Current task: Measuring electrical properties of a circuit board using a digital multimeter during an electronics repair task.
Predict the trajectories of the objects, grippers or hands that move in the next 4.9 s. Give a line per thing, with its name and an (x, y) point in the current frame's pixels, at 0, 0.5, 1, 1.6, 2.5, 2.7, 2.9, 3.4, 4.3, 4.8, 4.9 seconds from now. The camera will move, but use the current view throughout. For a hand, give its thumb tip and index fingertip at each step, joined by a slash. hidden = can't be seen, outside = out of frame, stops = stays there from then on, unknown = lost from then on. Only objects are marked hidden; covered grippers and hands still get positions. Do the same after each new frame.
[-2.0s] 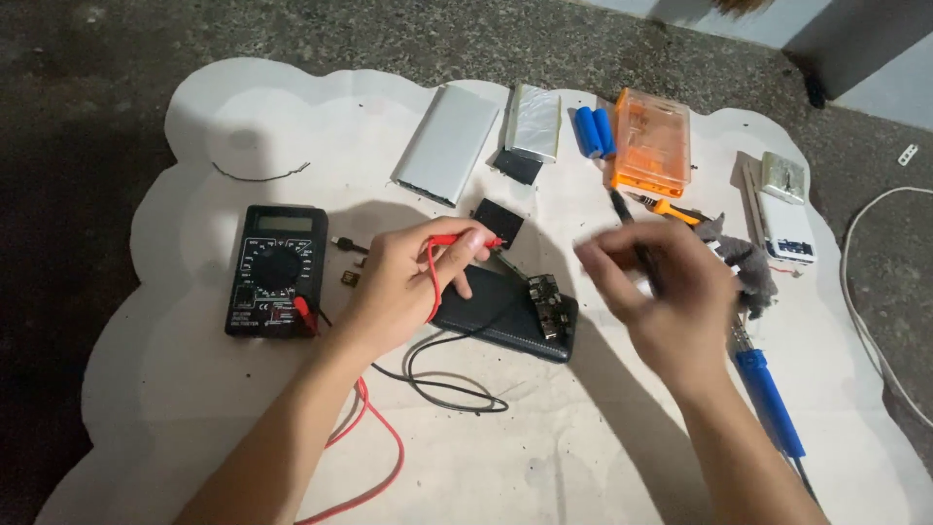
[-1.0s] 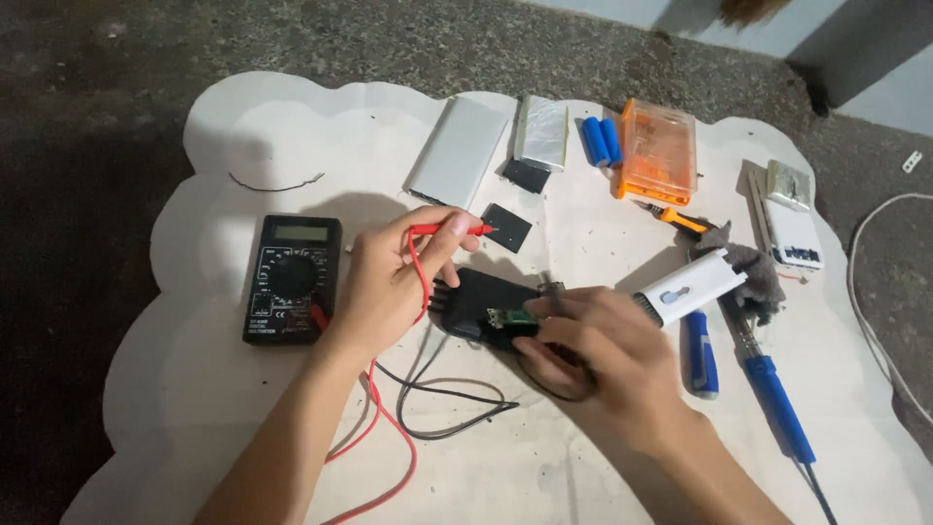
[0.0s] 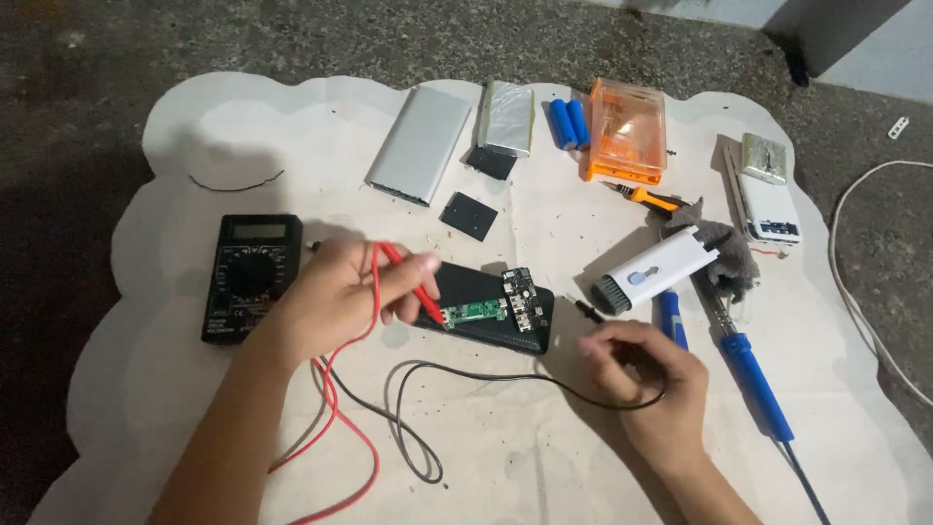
red multimeter probe: (415, 286) (421, 284) (415, 282) (414, 261) (427, 288) (427, 288) (425, 288) (420, 275) stops
black multimeter probe: (604, 327) (600, 298) (582, 290) (612, 283) (595, 311) (592, 313) (587, 313) (586, 307) (551, 299) (527, 294) (531, 295)
left hand: (434, 260)/(439, 304) (436, 269)/(436, 306) (428, 268)/(437, 296) (407, 243)/(428, 264) (433, 269)/(442, 295) (433, 270)/(443, 296) (434, 269)/(442, 298) (425, 256)/(434, 284) stops
right hand: (584, 348)/(592, 343) (523, 344)/(568, 297) (538, 329)/(549, 295) (623, 285)/(597, 277) (609, 289)/(581, 309) (605, 288)/(572, 309) (601, 289)/(571, 312) (604, 285)/(572, 308) (550, 279)/(536, 302) (528, 274)/(513, 296) (531, 279)/(515, 296)

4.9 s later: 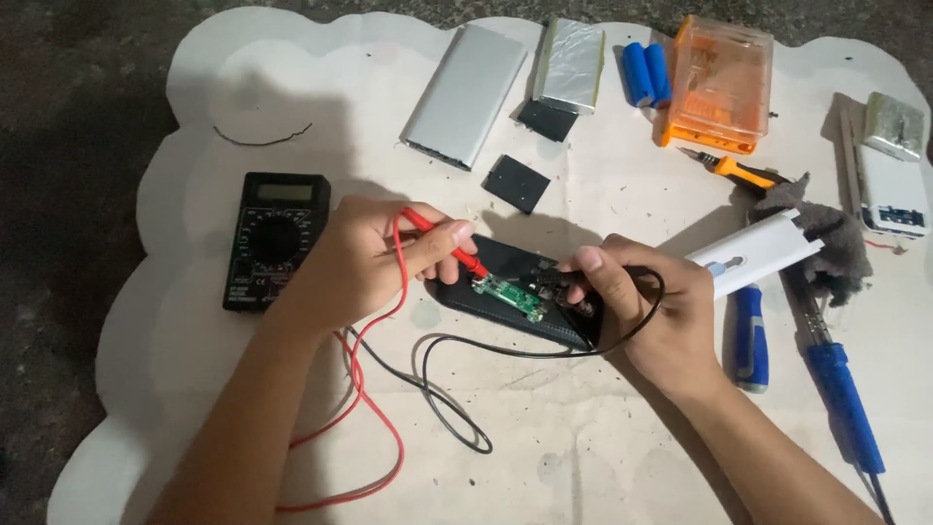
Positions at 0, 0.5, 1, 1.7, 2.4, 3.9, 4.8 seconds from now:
red multimeter probe: (450, 245) (495, 258) (492, 261) (491, 259) (455, 245) (507, 270) (429, 253)
black multimeter probe: (583, 274) (640, 271) (634, 270) (632, 269) (615, 296) (675, 271) (641, 247)
left hand: (464, 230)/(470, 256) (520, 264)/(526, 251) (519, 269)/(525, 260) (517, 262)/(521, 262) (473, 221)/(473, 254) (531, 274)/(541, 271) (462, 213)/(439, 269)
right hand: (585, 255)/(564, 274) (656, 230)/(625, 269) (650, 240)/(617, 266) (650, 242)/(616, 267) (623, 256)/(598, 289) (696, 255)/(667, 269) (600, 313)/(609, 288)

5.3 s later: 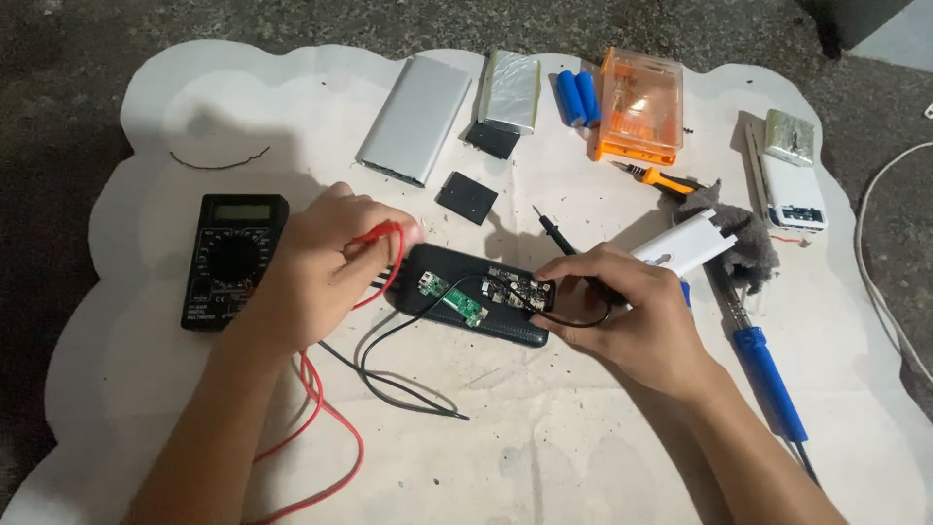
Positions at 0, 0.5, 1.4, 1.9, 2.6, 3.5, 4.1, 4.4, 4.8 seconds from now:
red multimeter probe: (373, 238) (384, 271) (385, 260) (384, 258) (367, 266) (427, 343) (462, 384) (331, 256) (358, 258)
black multimeter probe: (567, 249) (571, 256) (569, 244) (567, 243) (559, 257) (591, 366) (590, 282) (590, 356) (647, 335)
green circuit board: (453, 298) (456, 295) (457, 280) (457, 278) (458, 271) (471, 273) stops
left hand: (404, 232)/(400, 251) (421, 295)/(433, 280) (416, 261)/(422, 267) (419, 262)/(425, 264) (423, 289)/(429, 281) (493, 355)/(501, 348) (517, 426)/(519, 409) (379, 202)/(440, 217) (421, 218)/(443, 269)
right hand: (537, 326)/(544, 278) (558, 293)/(555, 273) (555, 288)/(550, 274) (550, 288)/(547, 275) (538, 315)/(543, 293) (563, 379)/(536, 367) (583, 337)/(584, 264) (602, 379)/(583, 340) (655, 335)/(646, 331)

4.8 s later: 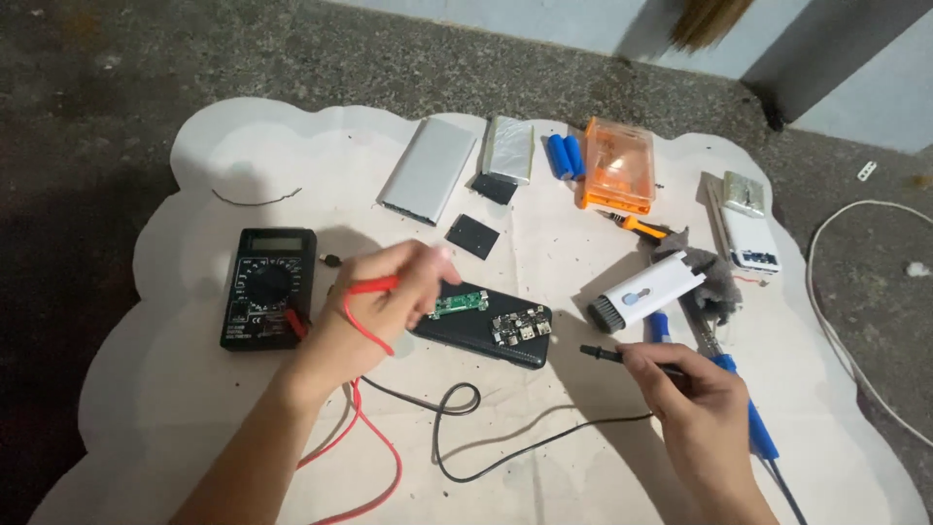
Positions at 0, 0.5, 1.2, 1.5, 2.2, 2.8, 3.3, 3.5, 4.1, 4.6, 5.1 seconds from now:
red multimeter probe: (382, 283) (441, 304) (457, 314) (455, 313) (473, 323) (473, 322) (473, 325) (472, 324) (461, 321) stops
black multimeter probe: (627, 359) (605, 348) (592, 344) (591, 345) (592, 346) (593, 347) (597, 339) (595, 334) (590, 305) (590, 328) (583, 329)
left hand: (438, 250)/(452, 295) (478, 305)/(509, 287) (482, 328)/(487, 327) (483, 320)/(485, 327) (501, 329)/(501, 329) (500, 330)/(498, 328) (497, 332)/(496, 332) (497, 332)/(497, 332) (484, 331)/(482, 332) stops
right hand: (634, 359)/(626, 356) (607, 349)/(594, 339) (584, 347)/(582, 342) (582, 346)/(582, 346) (578, 346)/(581, 347) (579, 346)/(580, 347) (593, 338)/(592, 337) (589, 332)/(588, 333) (578, 304)/(574, 301) (573, 328)/(574, 328) (571, 330)/(569, 324)

